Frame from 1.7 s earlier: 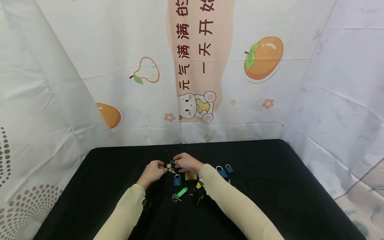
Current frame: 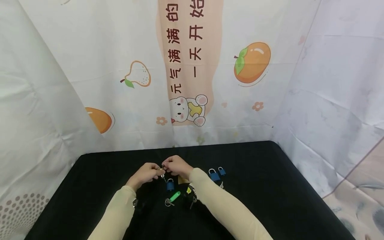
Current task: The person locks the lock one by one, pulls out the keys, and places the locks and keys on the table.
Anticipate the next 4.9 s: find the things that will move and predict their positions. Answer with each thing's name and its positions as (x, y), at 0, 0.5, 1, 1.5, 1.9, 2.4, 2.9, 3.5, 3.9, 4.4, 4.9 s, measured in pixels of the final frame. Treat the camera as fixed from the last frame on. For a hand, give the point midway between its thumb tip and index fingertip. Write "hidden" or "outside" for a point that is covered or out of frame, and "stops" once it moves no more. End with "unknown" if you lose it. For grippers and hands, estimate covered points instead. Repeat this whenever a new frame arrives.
small brass padlock: (162, 171) (164, 165) (167, 165) (168, 163) (170, 164) (173, 167) (173, 166) (172, 170) (170, 172) (168, 175) (193, 140)
small silver keys on a ring: (163, 177) (162, 172) hidden hidden hidden (170, 174) (169, 176) hidden hidden hidden (166, 215)
left hand: (164, 174) (167, 166) (170, 170) (171, 169) (173, 169) (175, 175) (173, 173) (175, 177) (173, 182) (170, 187) (169, 211)
right hand: (165, 166) (171, 160) (173, 163) (173, 164) (175, 165) (178, 165) (176, 169) (175, 171) (173, 174) (171, 177) (192, 144)

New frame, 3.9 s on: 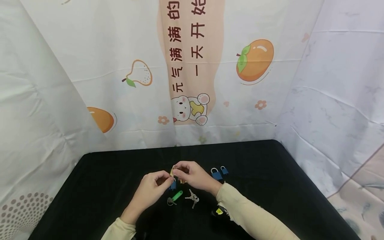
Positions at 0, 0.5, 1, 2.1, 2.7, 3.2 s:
small brass padlock: (172, 172) (170, 174) (195, 140) (175, 169) (157, 174) (157, 174)
small silver keys on a ring: hidden hidden (169, 215) (157, 206) stops
left hand: (175, 182) (172, 186) (172, 210) (158, 200) (160, 182) (161, 182)
right hand: (175, 174) (173, 177) (194, 143) (177, 169) (160, 176) (162, 175)

